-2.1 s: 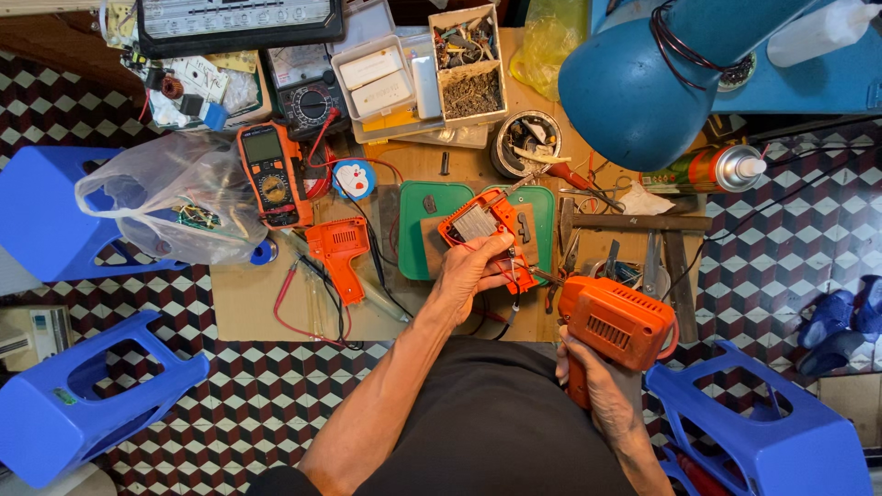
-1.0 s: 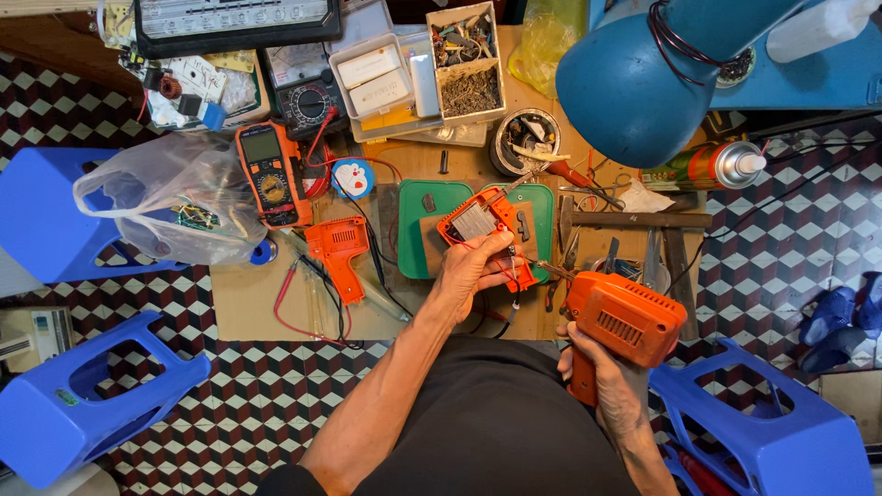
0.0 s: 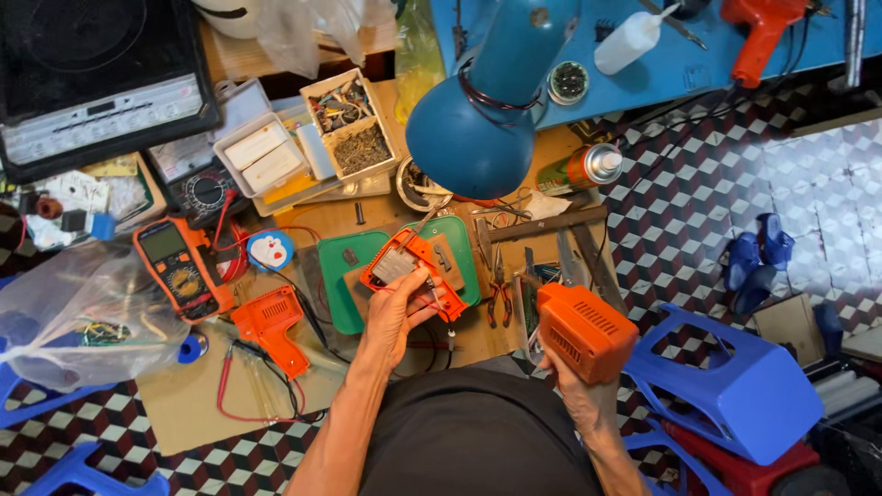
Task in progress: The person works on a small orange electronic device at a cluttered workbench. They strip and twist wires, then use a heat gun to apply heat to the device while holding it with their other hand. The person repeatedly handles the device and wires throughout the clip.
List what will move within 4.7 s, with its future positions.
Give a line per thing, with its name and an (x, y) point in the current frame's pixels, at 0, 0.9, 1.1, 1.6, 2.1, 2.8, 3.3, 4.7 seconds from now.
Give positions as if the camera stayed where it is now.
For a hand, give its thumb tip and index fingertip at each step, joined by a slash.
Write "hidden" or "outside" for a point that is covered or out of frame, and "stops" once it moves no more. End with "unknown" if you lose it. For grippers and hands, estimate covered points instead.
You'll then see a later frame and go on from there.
orange soldering gun: (584, 333) (555, 300) (554, 299) (564, 296) stops
left hand: (416, 272)/(429, 274) (417, 272)/(429, 275) (418, 274)/(430, 274) (424, 274)/(436, 276) (418, 275)/(434, 276) (424, 271)/(442, 269) (425, 266)/(441, 270) (421, 233)/(438, 227)
right hand: (545, 337)/(553, 325) (572, 322)/(588, 291) (571, 323)/(588, 292) (543, 317)/(547, 299) (459, 330)/(448, 329) (461, 333)/(468, 333) (470, 321)/(476, 320) (461, 269)/(472, 273)

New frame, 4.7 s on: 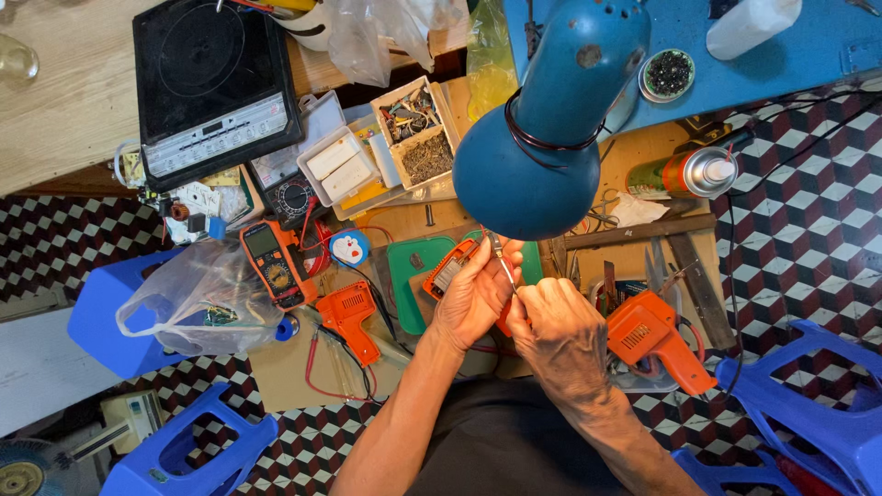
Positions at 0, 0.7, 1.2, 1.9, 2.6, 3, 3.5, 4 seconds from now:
left hand: (482, 244)/(501, 237) (477, 233)/(490, 233) (486, 239)/(504, 229) (497, 237)/(499, 240) (492, 236)/(504, 231) (499, 242)/(503, 236) (501, 252)/(503, 241) (497, 254)/(501, 239)
right hand: (515, 297)/(525, 304) (538, 280)/(526, 285) (556, 282)/(539, 291) (526, 275)/(528, 265) (534, 264)/(532, 264) (540, 262)/(536, 263) (548, 261)/(543, 262) (546, 265)/(539, 265)

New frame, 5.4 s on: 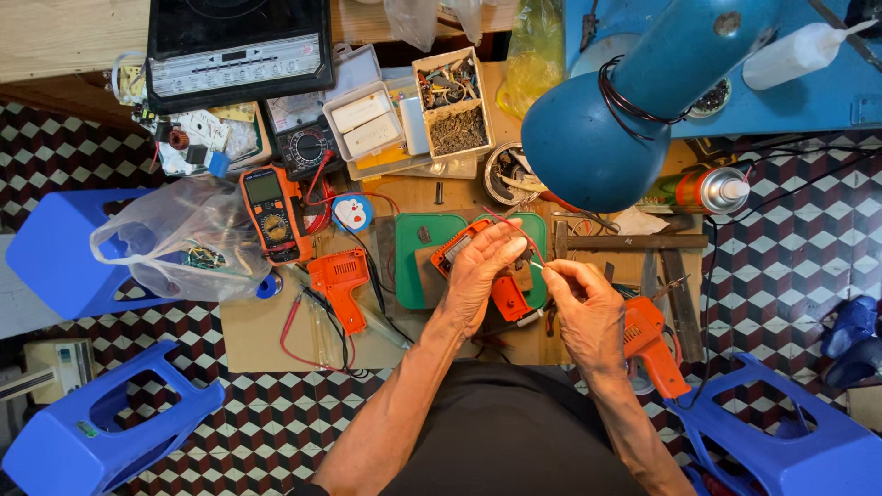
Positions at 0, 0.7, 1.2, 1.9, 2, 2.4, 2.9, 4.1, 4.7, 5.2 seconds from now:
orange soldering gun: (642, 329) (642, 329) (642, 329) (642, 329) (642, 329) (642, 329) (642, 329) (798, 174) (799, 163) (780, 163)
opened orange device with wires: (478, 262) (483, 264) (482, 262) (482, 261) (483, 261) (483, 262) (487, 259) (492, 258) stops
left hand: (518, 244)/(521, 222) (516, 254)/(522, 240) (521, 255)/(533, 263) (517, 255)/(532, 261) (517, 255)/(533, 260) (520, 261)/(536, 265) (526, 255)/(537, 261) (506, 265)/(517, 259) (522, 260)/(533, 259) (517, 249)/(528, 252)
right hand: (547, 274)/(546, 269) (548, 282)/(543, 278) (544, 285)/(541, 280) (546, 283)/(539, 283) (545, 283)/(540, 281) (538, 287)/(533, 289) (637, 330)/(653, 316) (730, 171)/(725, 175) (728, 161)/(723, 172) (717, 159)/(709, 170)

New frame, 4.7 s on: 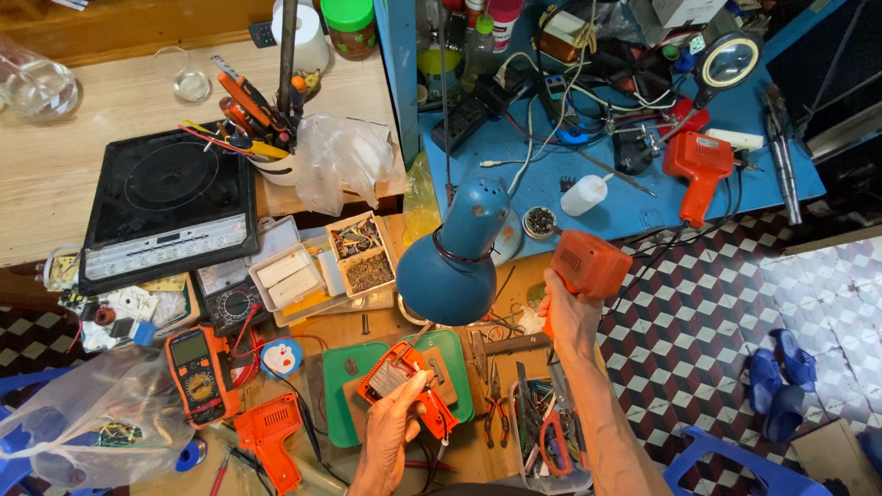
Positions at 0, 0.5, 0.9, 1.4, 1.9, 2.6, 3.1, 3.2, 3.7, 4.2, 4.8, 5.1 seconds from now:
left hand: (419, 379)/(434, 378) (415, 370)/(429, 373) stops

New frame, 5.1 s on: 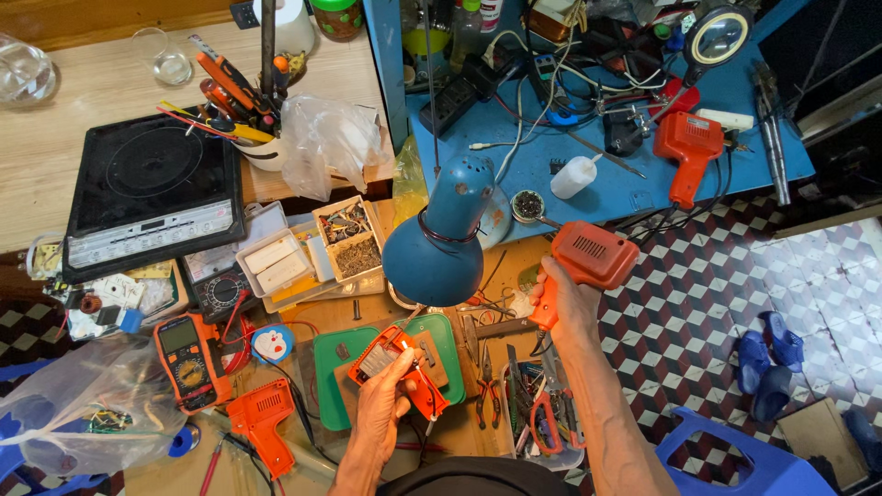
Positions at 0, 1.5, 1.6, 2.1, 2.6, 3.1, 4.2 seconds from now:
orange soldering gun: (591, 256) (581, 302) (559, 339) (518, 384) (510, 386) stops
right hand: (546, 260)/(551, 261) (538, 318)/(538, 308) (518, 360)/(516, 349) (477, 411)/(478, 398) (472, 414)/(475, 406) (473, 417)/(477, 407) (477, 420)/(480, 411)

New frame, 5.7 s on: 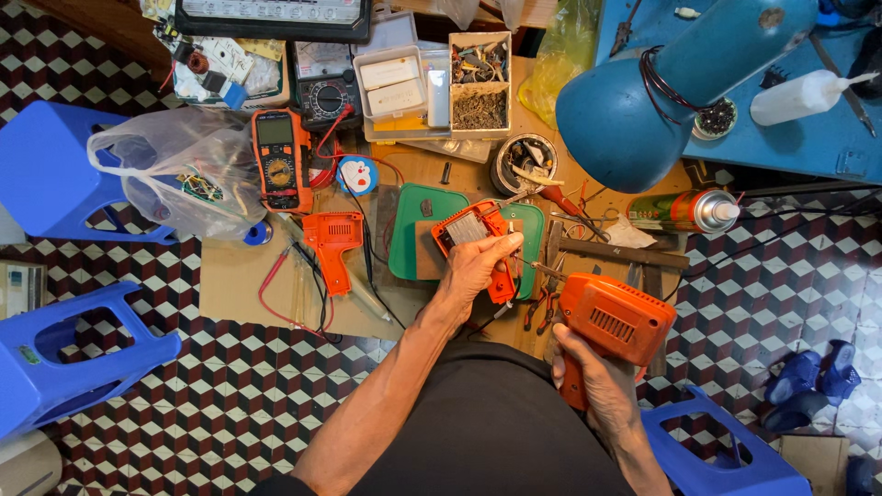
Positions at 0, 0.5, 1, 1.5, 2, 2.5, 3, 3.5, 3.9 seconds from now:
orange soldering gun: (613, 321) (613, 321) (613, 321) (613, 321) (612, 321) (611, 320) (641, 326) (669, 363) (596, 335)
right hand: (564, 332)/(563, 326) (563, 332)/(564, 326) (563, 333)/(563, 325) (564, 332)/(565, 326) (562, 331)/(562, 324) (563, 333)/(562, 323) (585, 329)/(581, 315) (656, 379)/(698, 379) (599, 364)/(634, 349)

